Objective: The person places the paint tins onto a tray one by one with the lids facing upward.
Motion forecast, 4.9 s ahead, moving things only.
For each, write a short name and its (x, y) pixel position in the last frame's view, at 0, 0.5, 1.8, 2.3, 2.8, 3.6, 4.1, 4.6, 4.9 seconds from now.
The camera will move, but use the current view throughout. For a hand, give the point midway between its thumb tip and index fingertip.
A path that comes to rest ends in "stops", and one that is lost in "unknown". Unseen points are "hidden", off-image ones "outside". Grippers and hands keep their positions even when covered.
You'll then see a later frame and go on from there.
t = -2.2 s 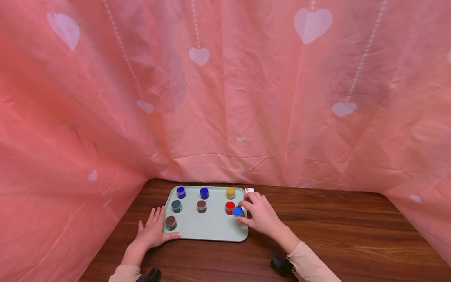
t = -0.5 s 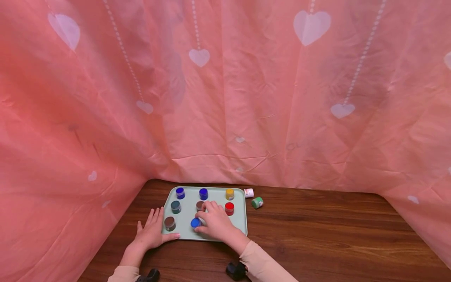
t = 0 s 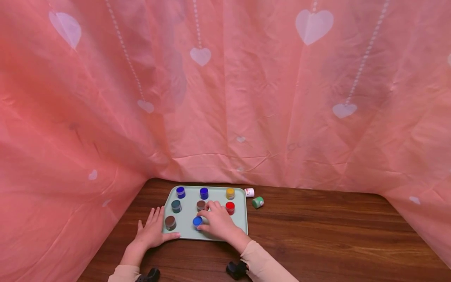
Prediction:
bright green paint tin: (258, 202) (258, 202) (258, 202) (257, 201) (257, 202) (258, 203) (257, 201) (256, 196) (255, 193)
right hand: (201, 223) (204, 218) (252, 194) (258, 202) (260, 204) (259, 204) (260, 201) (260, 197) (257, 195)

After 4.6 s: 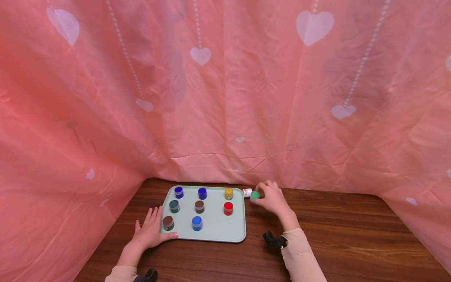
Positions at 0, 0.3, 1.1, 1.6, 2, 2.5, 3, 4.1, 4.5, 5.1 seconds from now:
bright green paint tin: (255, 197) (253, 194) (241, 195) (235, 205) (232, 214) (226, 221) (222, 223) stops
right hand: (258, 197) (256, 195) (245, 196) (239, 205) (235, 214) (229, 221) (225, 223) (234, 212) (245, 201) (250, 193)

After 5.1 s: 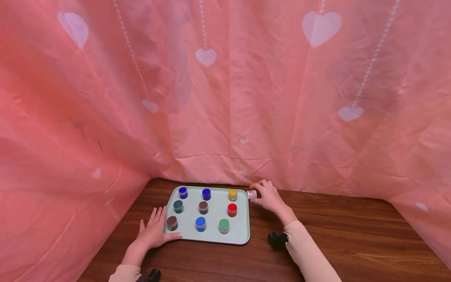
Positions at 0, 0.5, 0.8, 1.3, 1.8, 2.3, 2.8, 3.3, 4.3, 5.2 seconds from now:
white paint tin: (252, 194) (252, 194) (252, 194) (253, 197) (254, 196) (256, 196) (253, 203) (248, 209) (243, 225) (243, 226)
right hand: (254, 195) (257, 195) (258, 196) (260, 198) (260, 197) (260, 197) (257, 203) (251, 210) (247, 223) (246, 226)

